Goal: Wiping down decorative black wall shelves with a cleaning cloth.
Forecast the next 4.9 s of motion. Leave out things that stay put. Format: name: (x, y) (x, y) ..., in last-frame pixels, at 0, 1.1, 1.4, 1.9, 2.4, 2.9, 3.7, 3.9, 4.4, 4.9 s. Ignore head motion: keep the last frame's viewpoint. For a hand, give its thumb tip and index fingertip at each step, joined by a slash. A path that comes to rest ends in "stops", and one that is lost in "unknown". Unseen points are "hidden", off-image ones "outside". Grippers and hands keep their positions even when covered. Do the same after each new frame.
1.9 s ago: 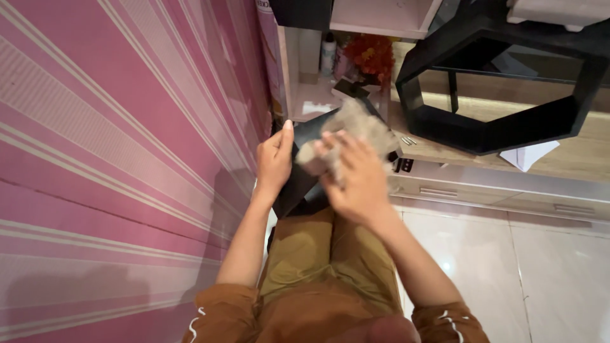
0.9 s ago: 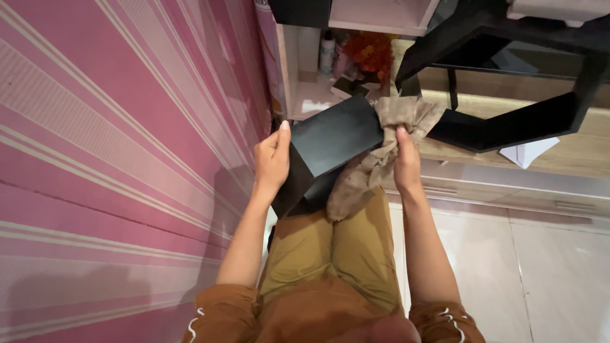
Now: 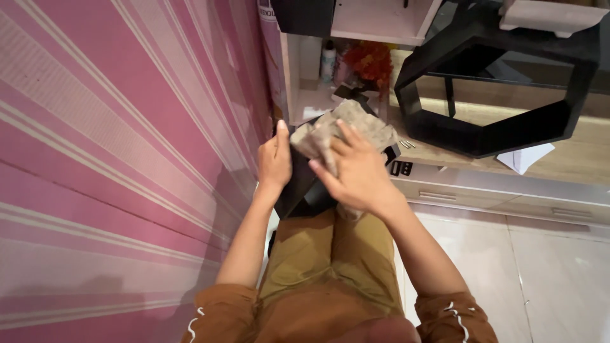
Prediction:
small black hexagonal shelf: (316, 176) (311, 178) (308, 178) (319, 154) (328, 141) (327, 149) (330, 167) (328, 173) (320, 182) (317, 185)
beige cleaning cloth: (343, 135) (331, 142) (328, 143) (355, 154) (336, 160) (376, 153) (428, 186) (482, 185) (369, 160) (363, 162)
left hand: (282, 124)/(288, 142) (281, 127)/(293, 141) (278, 131)/(287, 136) (282, 125)/(287, 145) (283, 126)/(290, 143) (284, 126)/(287, 147) (276, 125)/(278, 154) (276, 126)/(285, 152) (296, 127)/(296, 154) (299, 127)/(289, 154)
right hand: (315, 164)/(322, 139) (301, 171)/(298, 141) (301, 145)/(300, 134) (349, 151)/(349, 121) (316, 186)/(305, 163) (390, 128)/(384, 132) (482, 126)/(481, 116) (558, 131)/(545, 121) (348, 201)/(335, 169) (333, 183)/(327, 153)

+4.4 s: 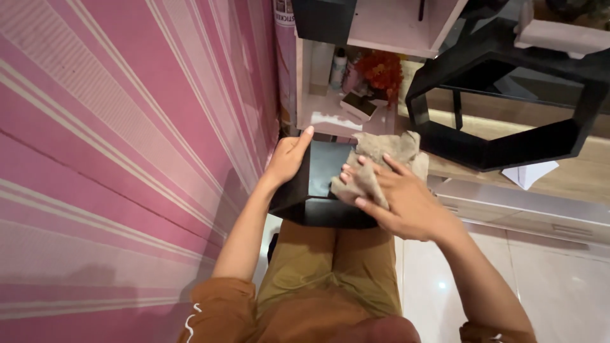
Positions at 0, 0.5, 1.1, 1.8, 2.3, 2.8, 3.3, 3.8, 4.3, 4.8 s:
small black hexagonal shelf: (329, 186) (325, 188) (329, 187) (333, 187) (339, 187) (335, 185) (338, 178) (343, 180) stops
beige cleaning cloth: (381, 167) (374, 168) (382, 181) (396, 192) (403, 198) (401, 213) (399, 199) (402, 223) (397, 226) (392, 237)
left hand: (309, 130)/(307, 157) (312, 130)/(299, 156) (309, 133)/(297, 157) (306, 135)/(304, 158) (307, 132)/(306, 157) (298, 131)/(294, 158) (292, 126)/(298, 151) (305, 121)/(308, 119) (363, 202)/(376, 143) (362, 199)/(376, 142)
right hand: (358, 205)/(346, 173) (344, 187)/(339, 157) (338, 160)/(335, 142) (391, 203)/(389, 166) (410, 183)/(399, 159) (400, 205)/(393, 173) (400, 160)/(379, 160) (395, 145)/(385, 137) (393, 164)/(384, 150) (393, 220)/(395, 185)

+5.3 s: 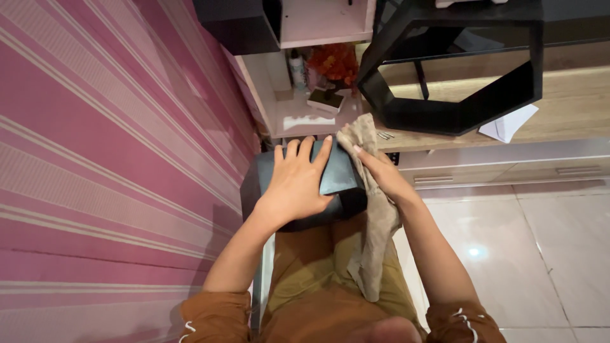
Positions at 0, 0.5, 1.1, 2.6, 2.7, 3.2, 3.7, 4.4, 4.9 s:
small black hexagonal shelf: (307, 184) (307, 184) (309, 183) (318, 184) (319, 185) (317, 178) stops
beige cleaning cloth: (375, 200) (360, 212) (363, 214) (380, 223) (397, 217) (364, 202) (371, 196) (375, 212) (381, 204)
left hand: (335, 194)/(327, 137) (336, 194)/(329, 137) (333, 196)/(328, 138) (323, 196)/(329, 139) (317, 199)/(334, 143) (322, 202)/(344, 143) (328, 193)/(339, 135) (333, 200)/(340, 138) (334, 202)/(341, 142)
right hand: (359, 150)/(353, 143) (355, 160)/(349, 134) (362, 157)/(358, 141) (402, 187)/(398, 179) (432, 182)/(426, 178) (356, 236)/(349, 206) (371, 191)/(362, 160) (366, 163)/(369, 132) (362, 163)/(363, 164)

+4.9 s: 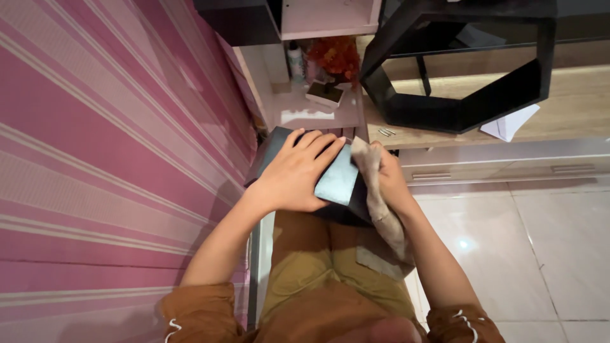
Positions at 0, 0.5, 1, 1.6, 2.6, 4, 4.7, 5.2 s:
small black hexagonal shelf: (313, 177) (312, 178) (305, 174) (309, 174) (312, 175) (303, 168) (311, 171) (312, 171)
beige cleaning cloth: (379, 202) (379, 206) (366, 190) (381, 177) (385, 179) (350, 192) (389, 211) (376, 219)
left hand: (333, 201)/(341, 140) (334, 199)/(341, 138) (326, 192)/(337, 133) (330, 195)/(338, 134) (333, 198)/(338, 134) (319, 183)/(335, 130) stops
right hand: (361, 160)/(362, 161) (369, 166)/(363, 153) (356, 190)/(356, 155) (370, 145)/(366, 134) (369, 151)/(367, 137) (355, 177)/(350, 144) (369, 163)/(381, 135) (373, 201)/(381, 170)

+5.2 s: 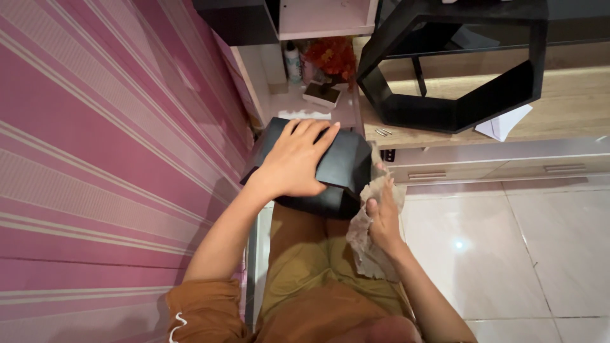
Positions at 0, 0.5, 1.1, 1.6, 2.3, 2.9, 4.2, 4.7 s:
beige cleaning cloth: (374, 217) (432, 191) (439, 227) (374, 186) (367, 206) (373, 188) (380, 192) (378, 204)
left hand: (322, 180)/(335, 124) (323, 181)/(337, 125) (324, 183)/(336, 128) (322, 184)/(333, 128) (320, 181)/(331, 126) (331, 187)/(332, 129) (331, 191)/(337, 132) (331, 192)/(334, 131)
right hand: (370, 199)/(379, 168) (456, 165)/(459, 158) (481, 183)/(475, 184) (366, 145)/(366, 135) (353, 204)/(368, 169) (362, 168)/(356, 146) (384, 147)/(371, 147) (378, 182)/(377, 158)

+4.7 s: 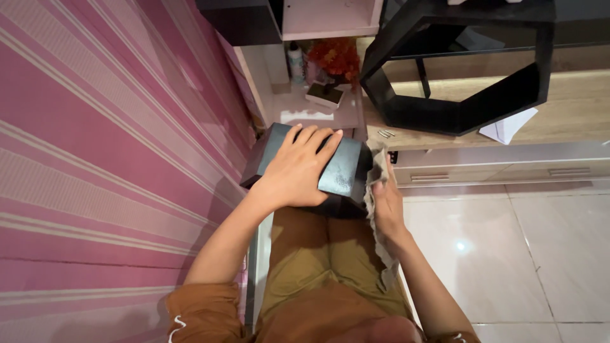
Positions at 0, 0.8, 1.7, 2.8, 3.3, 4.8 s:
small black hexagonal shelf: (309, 171) (310, 174) (311, 147) (312, 152) (326, 147) (304, 180)
beige cleaning cloth: (379, 205) (375, 181) (356, 217) (361, 220) (358, 225) (332, 150)
left hand: (333, 192)/(337, 132) (335, 198)/(341, 138) (327, 180)/(323, 175) (330, 178)/(330, 175) (322, 170)/(318, 169) (266, 169)/(275, 188)
right hand: (379, 182)/(379, 159) (369, 145)/(362, 147) (362, 169)/(353, 190) (359, 190)/(356, 194) (356, 209)/(355, 210) (321, 127)/(329, 126)

